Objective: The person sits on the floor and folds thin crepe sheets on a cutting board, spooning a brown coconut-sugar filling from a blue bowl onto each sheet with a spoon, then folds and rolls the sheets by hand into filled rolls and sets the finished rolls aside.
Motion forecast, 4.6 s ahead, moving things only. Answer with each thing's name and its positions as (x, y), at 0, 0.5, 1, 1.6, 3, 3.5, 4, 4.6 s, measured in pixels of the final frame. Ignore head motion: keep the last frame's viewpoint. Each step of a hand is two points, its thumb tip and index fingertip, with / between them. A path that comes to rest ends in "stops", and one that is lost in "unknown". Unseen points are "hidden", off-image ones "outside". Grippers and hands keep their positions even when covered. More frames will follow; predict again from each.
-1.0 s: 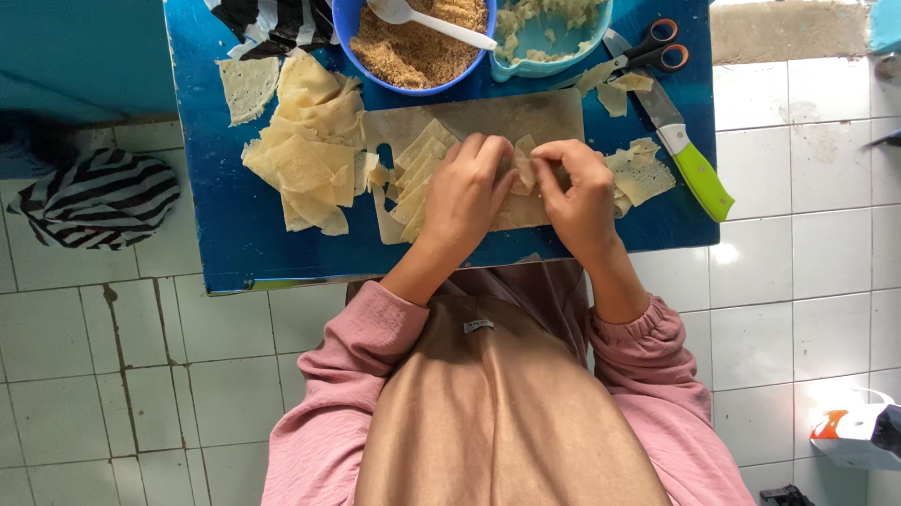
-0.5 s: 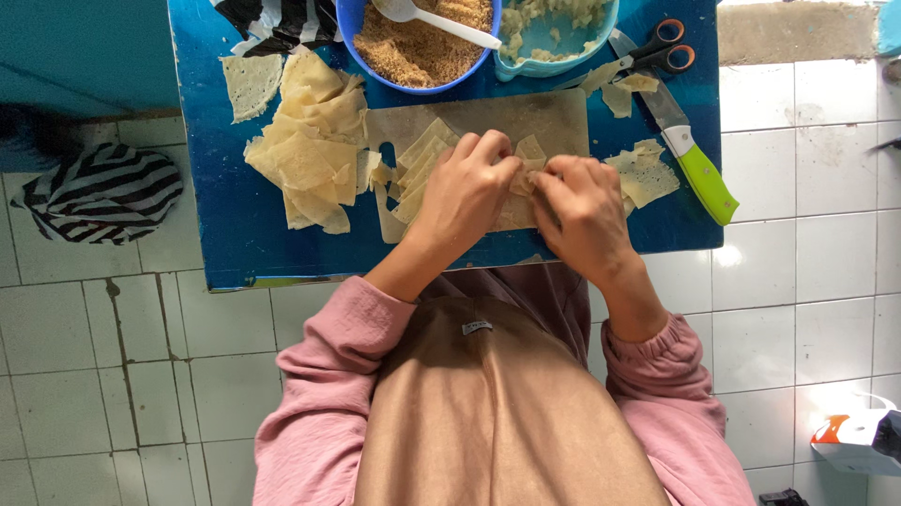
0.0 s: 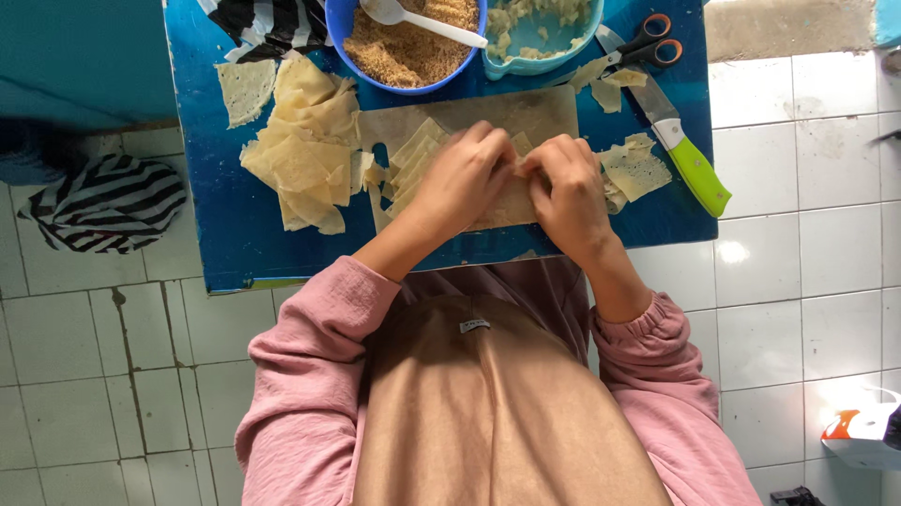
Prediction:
small folded filled crepe roll: (520, 159) (519, 156) (520, 157) (515, 160) (508, 129) hidden hidden hidden
thin wedge-shaped crepe sheet: hidden hidden hidden hidden (449, 216) (449, 216) (450, 200) (525, 173)
left hand: (512, 169)/(509, 161) (511, 159)/(506, 155) (500, 175)/(507, 164) (509, 169)/(503, 163) (428, 180)/(414, 131) (401, 167)/(393, 160) (411, 201)/(409, 193) (483, 194)/(484, 186)
right hand: (530, 174)/(530, 167) (527, 165)/(531, 157) (524, 173)/(527, 165) (522, 174)/(528, 163) (516, 137)/(518, 126) outside (488, 210)/(484, 198) (495, 49)/(507, 27)

